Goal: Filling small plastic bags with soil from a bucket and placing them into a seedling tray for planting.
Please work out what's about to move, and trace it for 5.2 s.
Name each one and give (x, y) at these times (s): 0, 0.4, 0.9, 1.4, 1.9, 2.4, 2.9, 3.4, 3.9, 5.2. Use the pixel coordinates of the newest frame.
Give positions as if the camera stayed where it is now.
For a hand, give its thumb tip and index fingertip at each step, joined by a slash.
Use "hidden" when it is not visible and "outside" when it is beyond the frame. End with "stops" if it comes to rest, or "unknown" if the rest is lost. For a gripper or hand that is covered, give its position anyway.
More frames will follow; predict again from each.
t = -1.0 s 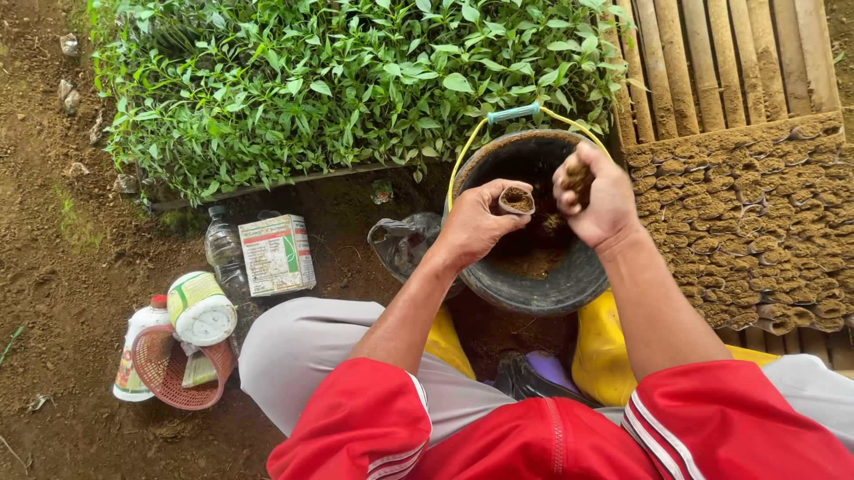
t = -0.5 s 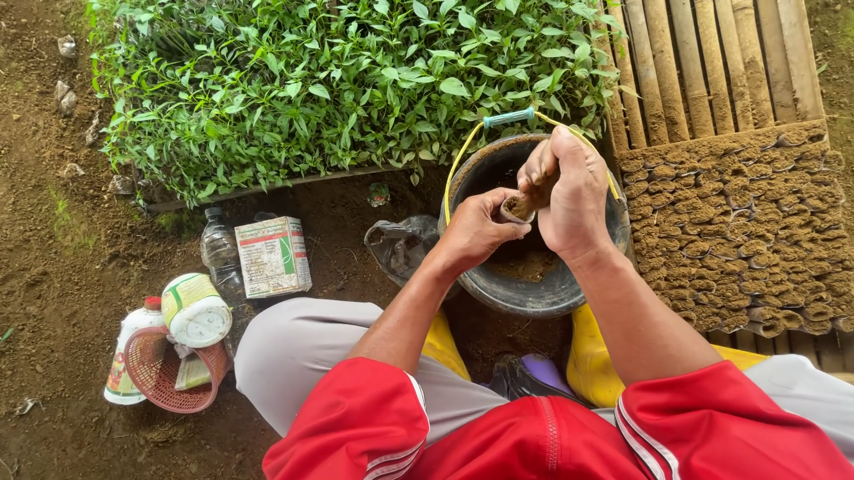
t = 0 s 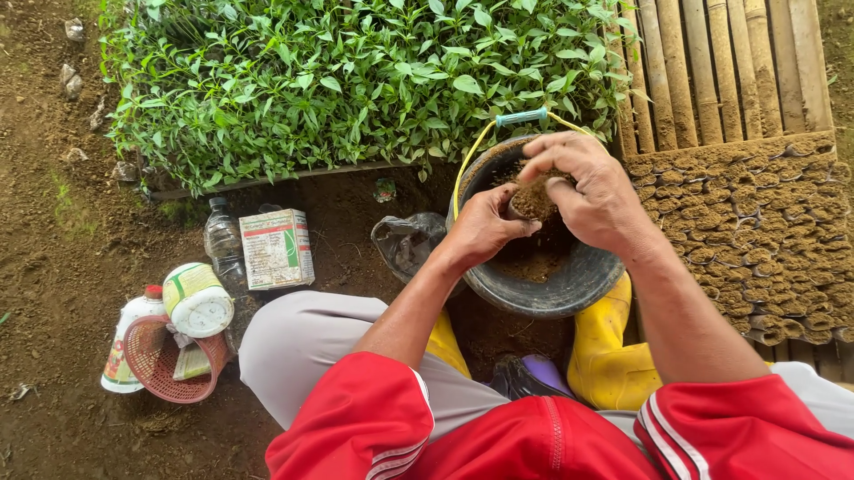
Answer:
right hand: (541, 152)/(544, 191) (538, 180)/(537, 208) (546, 186)/(545, 216) (541, 193)/(546, 222) (542, 193)/(542, 223) (543, 191)/(547, 221) (540, 192)/(549, 224) (545, 192)/(551, 224) (543, 195)/(550, 227) (564, 180)/(545, 201)

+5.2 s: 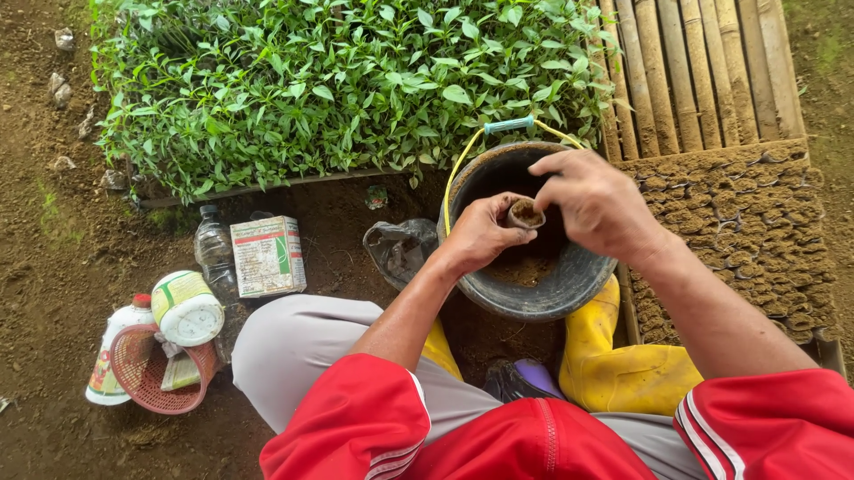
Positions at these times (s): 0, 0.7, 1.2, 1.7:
right hand: (562, 182)/(543, 202) (509, 266)/(513, 263) (621, 126)/(609, 166) (558, 157)/(535, 195)

